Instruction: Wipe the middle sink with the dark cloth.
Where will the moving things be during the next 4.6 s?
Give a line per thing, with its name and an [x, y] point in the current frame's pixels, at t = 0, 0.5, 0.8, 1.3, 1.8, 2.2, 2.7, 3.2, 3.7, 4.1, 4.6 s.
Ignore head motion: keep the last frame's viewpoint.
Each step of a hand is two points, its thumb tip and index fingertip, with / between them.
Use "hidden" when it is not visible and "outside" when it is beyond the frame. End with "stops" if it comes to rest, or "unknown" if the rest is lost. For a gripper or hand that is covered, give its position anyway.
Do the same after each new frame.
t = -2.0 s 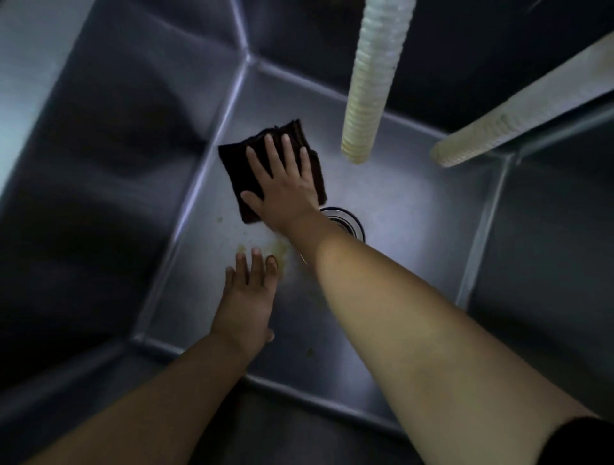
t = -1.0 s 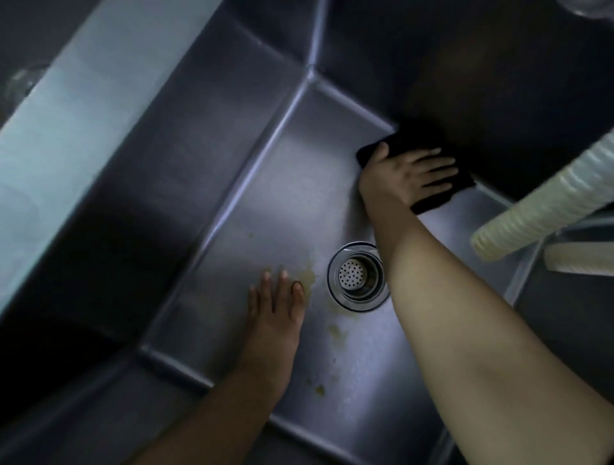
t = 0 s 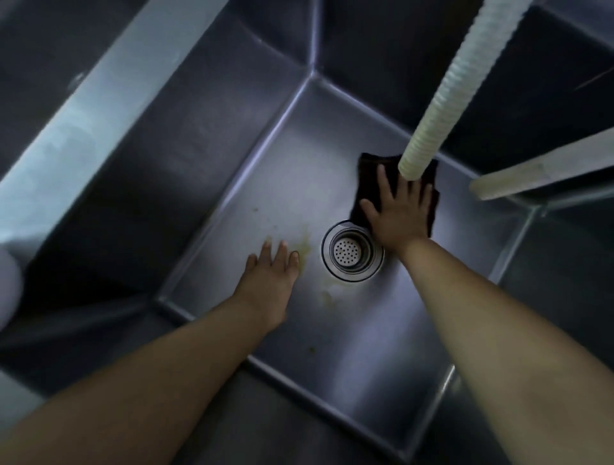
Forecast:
dark brown cloth: [395, 194] [369, 197] [298, 253] [307, 286] [296, 208] [246, 252] [309, 289] [289, 325] [345, 380] [394, 385] [303, 304]
left hand: [283, 306]/[293, 249] [248, 324]/[247, 285] [250, 305]/[240, 279] [309, 323]/[334, 280] [314, 249]/[320, 190] [236, 295]/[268, 248] [290, 327]/[331, 302] [271, 352]/[301, 343] [328, 409]/[354, 415] [383, 418]/[416, 412] [296, 339]/[329, 317]
right hand: [363, 201]/[382, 167] [335, 202]/[355, 169] [273, 284]/[271, 241] [405, 334]/[400, 289] [456, 305]/[457, 269] [444, 309]/[449, 280] [454, 301]/[463, 281] [467, 300]/[477, 280] [481, 288]/[487, 271] [485, 288]/[497, 275] [481, 290]/[494, 273]

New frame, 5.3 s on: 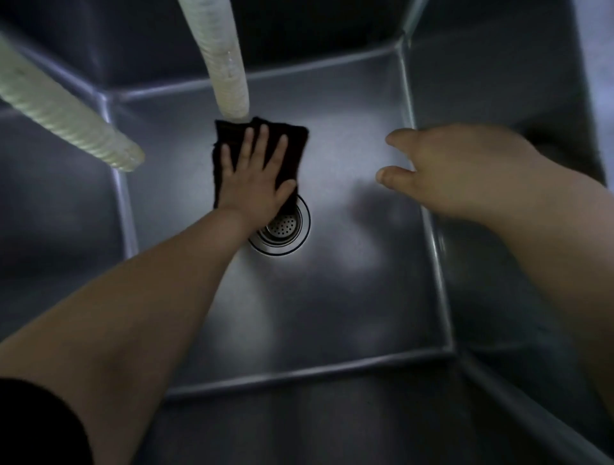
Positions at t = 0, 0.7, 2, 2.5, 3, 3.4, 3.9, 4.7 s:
dark brown cloth: [258, 165] [319, 262] [361, 246] [342, 283] [306, 280] [193, 204] [183, 163] [300, 214]
left hand: [291, 182]/[280, 136] [338, 296]/[346, 250] [380, 281]/[390, 238] [271, 295]/[254, 240] [190, 275]/[189, 262] [153, 280]/[153, 265] [140, 274]/[136, 258] [238, 278]/[245, 230]
right hand: [377, 162]/[394, 142] [372, 160]/[386, 140] [403, 130]/[420, 113] [371, 187]/[384, 162] [309, 320]/[272, 290] [189, 247]/[160, 208] [169, 205]/[150, 162] [285, 235]/[284, 219]

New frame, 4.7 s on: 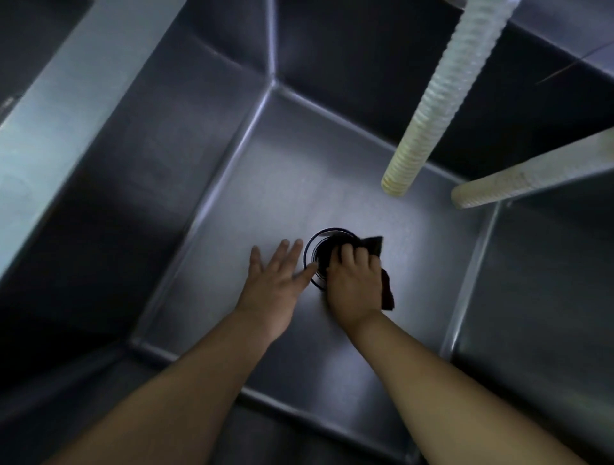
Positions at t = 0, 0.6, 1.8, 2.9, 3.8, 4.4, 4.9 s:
dark brown cloth: [357, 268] [349, 260] [353, 262] [357, 268] [265, 210] [403, 268] [279, 308]
left hand: [284, 289]/[315, 255] [286, 291]/[317, 254] [292, 287]/[320, 255] [290, 287]/[319, 257] [218, 267]/[215, 260] [230, 261]/[229, 234] [222, 262]/[231, 243]
right hand: [340, 279]/[343, 265] [317, 270]/[317, 266] [306, 272]/[320, 265] [310, 275]/[331, 262] [241, 230]/[239, 192] [373, 277]/[384, 246] [247, 334]/[244, 295]

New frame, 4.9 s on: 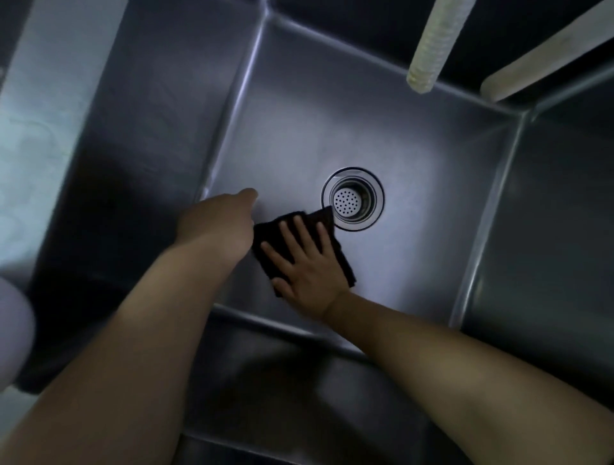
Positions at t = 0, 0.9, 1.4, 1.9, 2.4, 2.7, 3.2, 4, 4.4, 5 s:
dark brown cloth: [303, 251] [425, 193] [428, 126] [301, 52] [270, 117] [247, 186] [292, 284] [463, 158] [446, 252] [364, 302]
left hand: [244, 208]/[249, 190] [258, 224]/[263, 194] [271, 218]/[277, 192] [254, 211]/[263, 188] [227, 244]/[225, 234] [209, 324]/[207, 327] [231, 312]/[222, 318] [270, 311]/[260, 319] [287, 300]/[272, 296] [287, 301]/[276, 305]
right hand: [276, 276]/[268, 242] [397, 216]/[398, 176] [393, 121]/[419, 90] [276, 75]/[277, 32] [242, 146]/[237, 104] [220, 218]/[208, 179] [277, 321]/[255, 301] [429, 173]/[447, 136] [411, 259]/[436, 226] [335, 328]/[334, 284]

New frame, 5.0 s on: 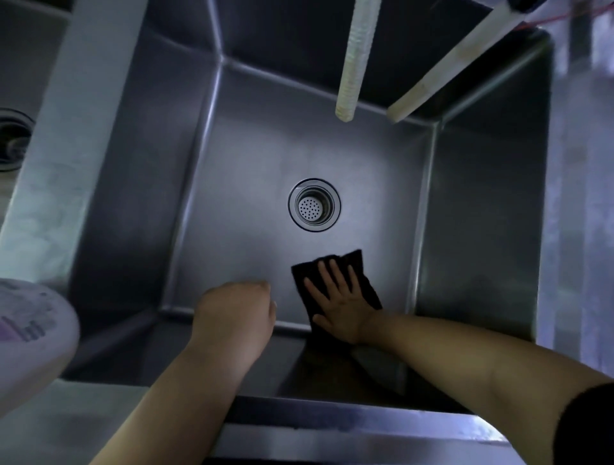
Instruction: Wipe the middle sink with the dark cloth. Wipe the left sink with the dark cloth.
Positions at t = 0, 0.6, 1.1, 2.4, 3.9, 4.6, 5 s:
dark brown cloth: [335, 288] [376, 286] [416, 413] hidden [16, 220] [120, 92] [121, 70]
left hand: [271, 287]/[262, 294] [257, 281]/[257, 278] [369, 379]/[369, 280] unknown
right hand: [314, 314]/[308, 277] [377, 278]/[368, 257] [424, 363]/[422, 331] unknown

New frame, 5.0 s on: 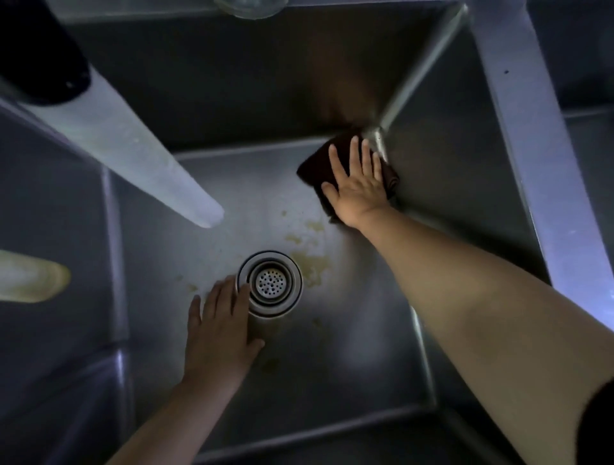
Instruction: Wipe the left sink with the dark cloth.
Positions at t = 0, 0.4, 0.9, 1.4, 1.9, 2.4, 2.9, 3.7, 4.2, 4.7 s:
dark brown cloth: [347, 177] [331, 283] [317, 239] [208, 227] [256, 206] [300, 172] [171, 184] [309, 211] [317, 242] [163, 263]
left hand: [264, 331]/[243, 274] [231, 351]/[208, 289] [189, 377]/[165, 312] [176, 366]/[162, 311] [179, 375]/[161, 314] [156, 354]/[159, 311] [145, 356]/[161, 328] [169, 369]/[159, 312] [157, 403]/[153, 356] outside/[114, 446]
right hand: [325, 182]/[336, 146] [305, 302]/[310, 258] [290, 252]/[300, 209] [177, 246]/[190, 200] [229, 218]/[236, 179] [275, 164]/[316, 147] [134, 186]/[172, 153] [287, 222]/[294, 184] [289, 245]/[308, 211] [137, 294]/[128, 250]

